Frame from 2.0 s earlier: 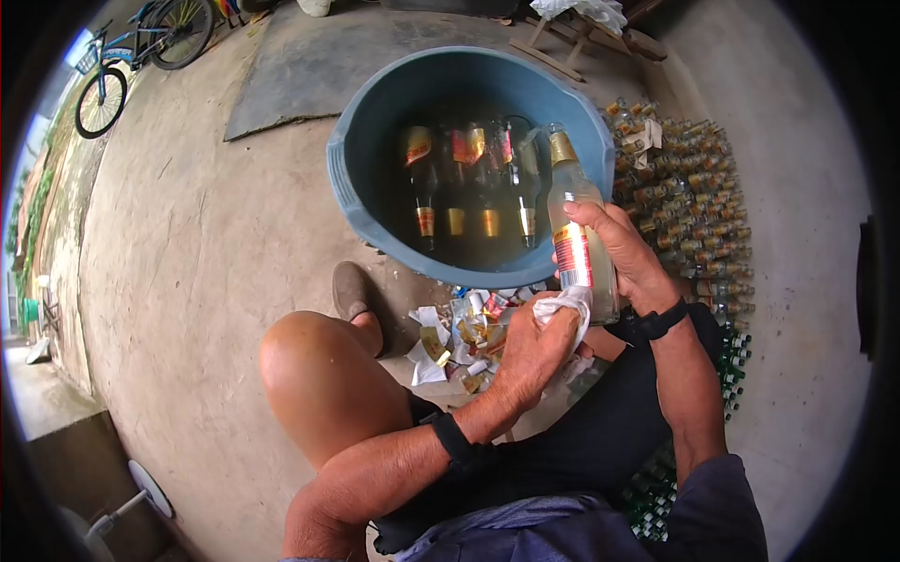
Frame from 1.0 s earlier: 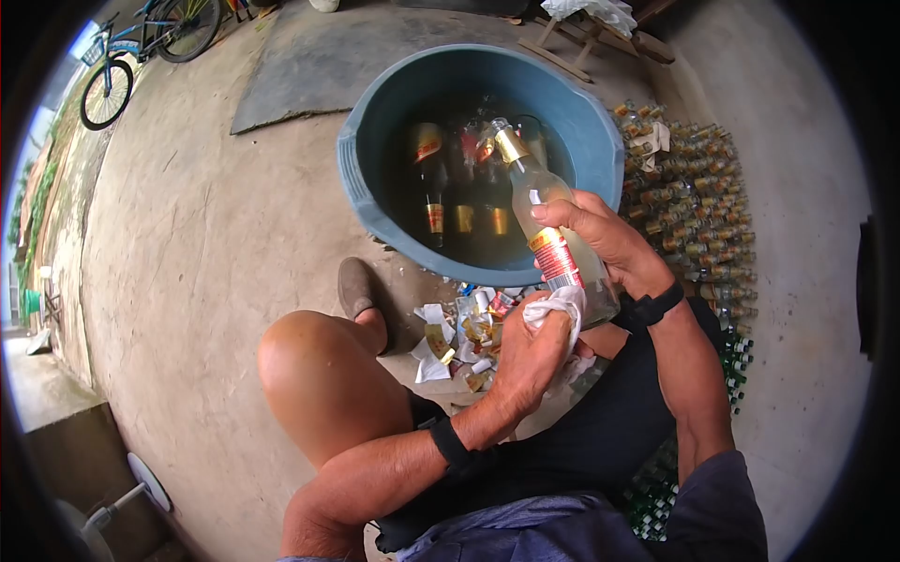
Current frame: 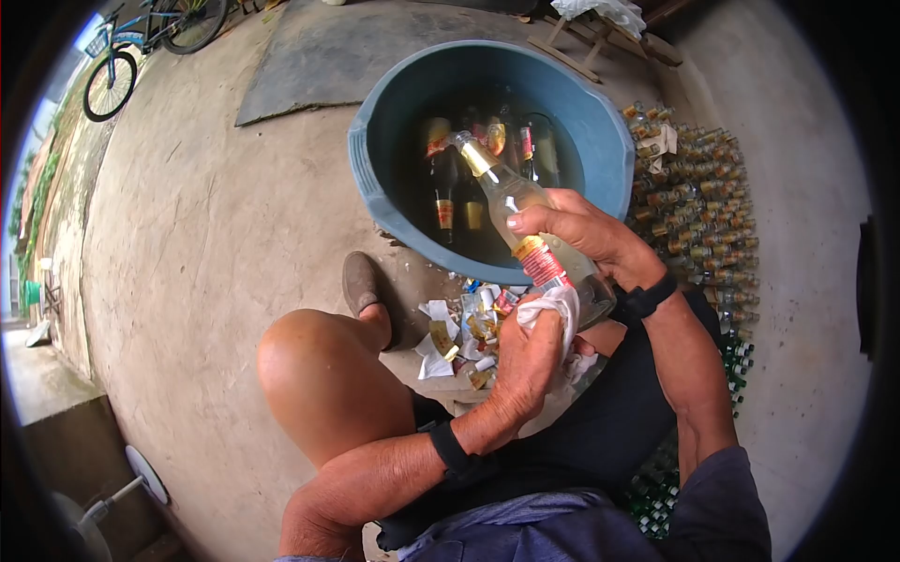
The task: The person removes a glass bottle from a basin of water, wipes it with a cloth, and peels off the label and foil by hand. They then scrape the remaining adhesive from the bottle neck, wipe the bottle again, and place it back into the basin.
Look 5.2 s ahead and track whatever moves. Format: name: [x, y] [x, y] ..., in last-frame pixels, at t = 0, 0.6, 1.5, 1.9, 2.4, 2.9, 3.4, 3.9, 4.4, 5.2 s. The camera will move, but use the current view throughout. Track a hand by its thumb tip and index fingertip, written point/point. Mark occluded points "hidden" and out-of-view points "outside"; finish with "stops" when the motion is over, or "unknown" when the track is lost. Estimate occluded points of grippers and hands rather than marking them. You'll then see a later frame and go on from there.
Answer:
clear glass bottle with gold neck foil: [539, 236] [541, 238] [540, 240] [547, 236] [558, 229] [599, 199] [647, 204] [647, 218] [639, 232] [651, 252]
white cloth: [554, 308] [554, 309] [556, 308] [561, 307] [569, 306] [573, 282] [586, 266] [609, 284] [602, 298] [596, 291]
left hand: [555, 308]/[572, 304] [557, 309]/[574, 308] [557, 310]/[574, 309] [563, 310]/[579, 306] [568, 311]/[582, 301] [589, 276]/[585, 269] [612, 275]/[606, 250] [647, 286]/[623, 245] [632, 304]/[616, 247] [627, 290]/[603, 255]
right hand: [516, 218]/[511, 228] [517, 220]/[510, 229] [518, 225]/[508, 226] [527, 220]/[519, 227] [544, 213]/[535, 220] [613, 191]/[570, 168] [666, 191]/[618, 156] [670, 232]/[625, 183] [687, 219]/[639, 165] [694, 187]/[661, 164]

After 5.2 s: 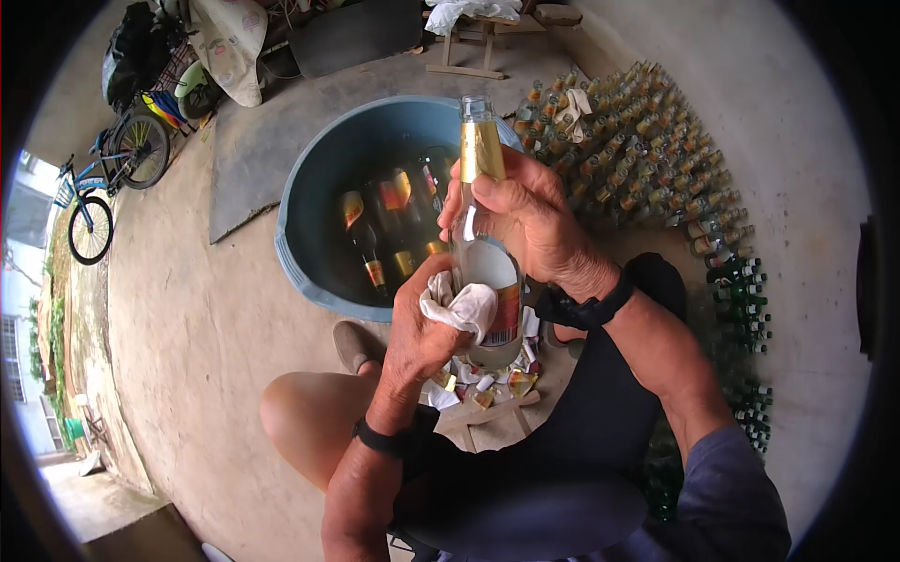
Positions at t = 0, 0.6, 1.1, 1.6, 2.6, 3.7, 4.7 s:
clear glass bottle with gold neck foil: [487, 253] [471, 282] [467, 281] [439, 275] [445, 271] [445, 273] [458, 289]
left hand: [480, 296]/[469, 268] [495, 292]/[432, 224] [502, 304]/[481, 275] [483, 278]/[446, 267] [490, 282]/[457, 273] [486, 293]/[451, 284] [477, 302]/[466, 276]
right hand: [480, 178]/[453, 174] [450, 220]/[433, 209] [448, 227]/[429, 216] [443, 225]/[458, 205] [466, 206]/[471, 197] [439, 190]/[453, 189] [455, 174]/[456, 190]

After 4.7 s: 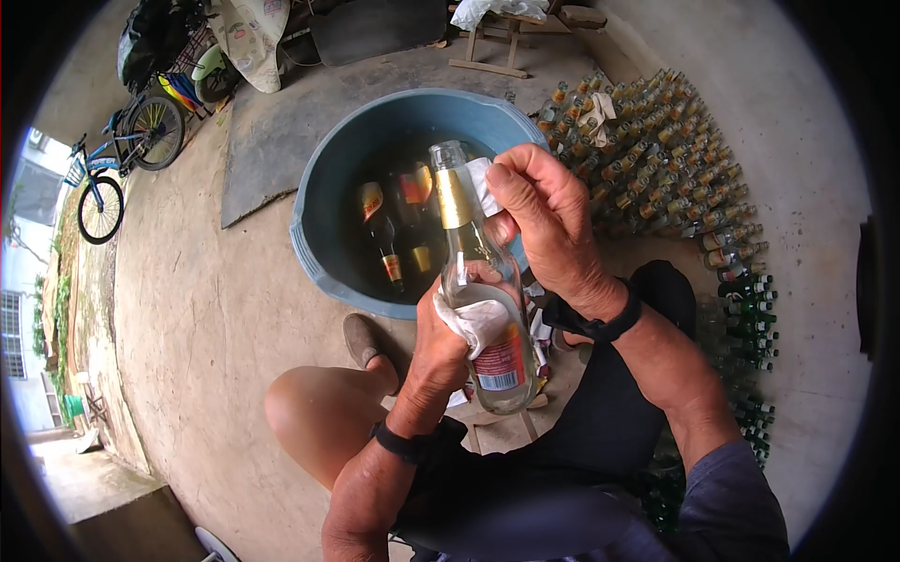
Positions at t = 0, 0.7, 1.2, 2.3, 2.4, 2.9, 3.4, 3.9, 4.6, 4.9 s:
clear glass bottle with gold neck foil: [484, 291] [480, 297] [473, 300] [467, 302] [473, 299] [469, 293] [396, 304] [384, 307] [405, 304] [422, 304]
white cloth: [475, 320] [446, 328] [433, 330] [427, 328] [435, 323] [470, 313] [394, 311] [383, 320] [411, 310] [427, 310]
left hand: [503, 306]/[492, 278] [432, 346]/[511, 282] [438, 320]/[500, 288] [413, 312]/[494, 285] [414, 309]/[497, 287] [489, 305]/[483, 276] [401, 303]/[405, 284] [391, 309]/[396, 295] [421, 301]/[420, 292] [440, 301]/[436, 299]
right hand: [494, 172]/[492, 189] [499, 166]/[491, 186] [499, 166]/[489, 185] [454, 235]/[425, 241] [458, 229]/[430, 239] [450, 227]/[436, 236] [438, 215]/[446, 226] [435, 235]/[445, 232] [358, 166]/[367, 198] [355, 172]/[358, 198]

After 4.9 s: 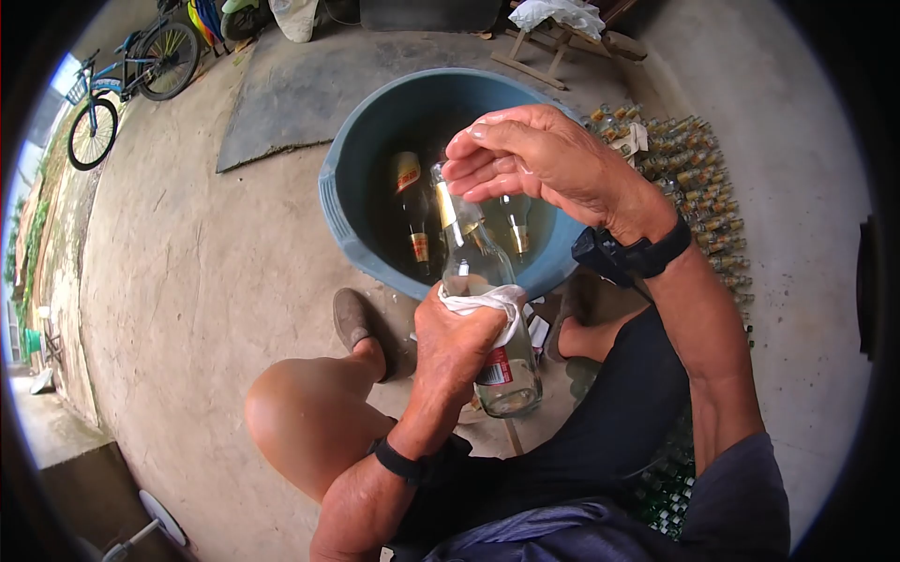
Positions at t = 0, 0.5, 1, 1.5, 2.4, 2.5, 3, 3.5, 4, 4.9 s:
clear glass bottle with gold neck foil: [485, 295] [500, 292] [519, 290] [525, 293] [528, 283] [530, 282] [538, 287] [531, 283] [540, 287] [537, 291]
white cloth: [489, 302] [503, 303] [525, 308] [533, 314] [533, 310] [540, 311] [546, 314] [540, 309] [548, 315] [547, 324]
left hand: [510, 295]/[498, 291] [523, 297]/[515, 289] [548, 306]/[530, 291] [559, 312]/[527, 293] [554, 302]/[531, 283] [557, 304]/[533, 281] [569, 307]/[539, 287] [562, 299]/[529, 285] [573, 306]/[536, 283] [571, 317]/[543, 293]
right hand: [472, 129]/[457, 160] [509, 197]/[496, 164] [525, 213]/[514, 159] [543, 211]/[531, 169] [524, 196]/[500, 188] [525, 192]/[502, 190] [526, 175]/[506, 193] [531, 194]/[495, 189] [531, 184]/[503, 201] [565, 220]/[543, 162]

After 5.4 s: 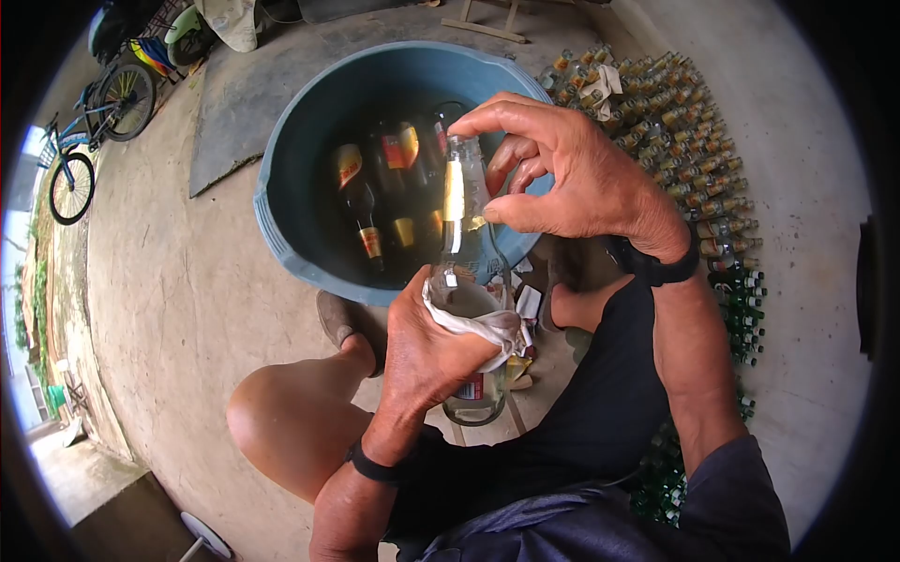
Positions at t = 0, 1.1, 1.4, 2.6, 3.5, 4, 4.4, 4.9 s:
white cloth: [482, 325] [472, 342] [463, 346] [444, 328] [451, 336] [454, 333] [455, 336] [461, 328]
left hand: [513, 320]/[481, 289] [516, 343]/[473, 299] [508, 354]/[471, 301] [494, 344]/[449, 285] [490, 351]/[461, 297] [497, 346]/[463, 299] stops
right hand: [500, 204]/[455, 134] [522, 210]/[488, 165] [526, 200]/[503, 162] [528, 183]/[505, 153] [529, 185]/[506, 150] [533, 197]/[500, 151] [532, 191]/[509, 150] [521, 212]/[503, 154]

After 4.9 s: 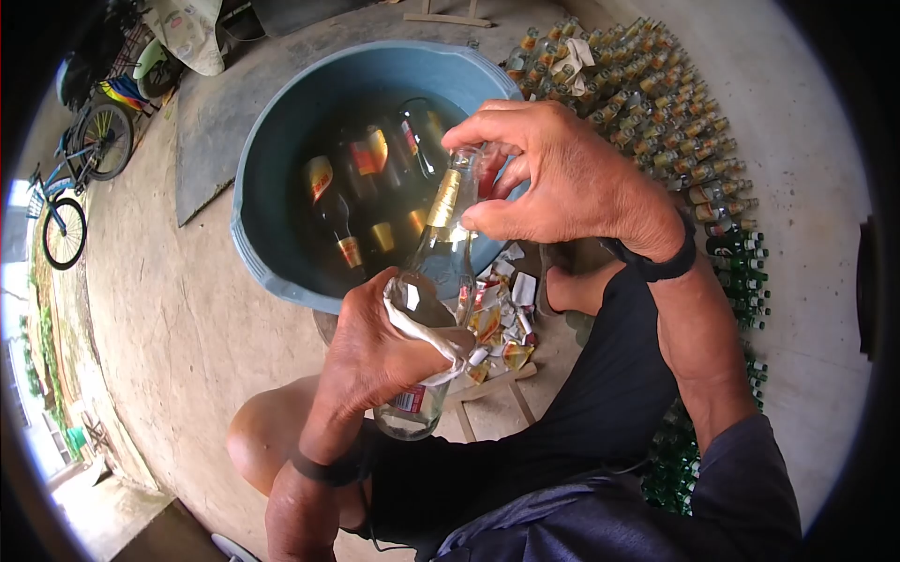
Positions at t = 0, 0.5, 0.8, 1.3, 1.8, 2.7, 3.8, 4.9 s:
clear glass bottle with gold neck foil: [432, 292] [433, 291] [434, 291] [434, 291] [432, 291] [434, 304] [441, 306] [446, 304]
white cloth: [433, 336] [441, 332] [442, 331] [442, 330] [435, 327] [426, 351] [426, 355] [445, 347]
left hand: [474, 349]/[440, 299] [475, 340]/[436, 292] [478, 336]/[436, 289] [475, 338]/[436, 291] [472, 335]/[430, 291] [473, 361]/[449, 313] [472, 368]/[456, 311] [481, 359]/[453, 311]
right hand: [479, 210]/[454, 151] [477, 207]/[463, 153] [476, 203]/[462, 152] [478, 210]/[461, 155] [468, 210]/[457, 153] [488, 219]/[451, 155] [498, 186]/[471, 154] [493, 189]/[479, 165]

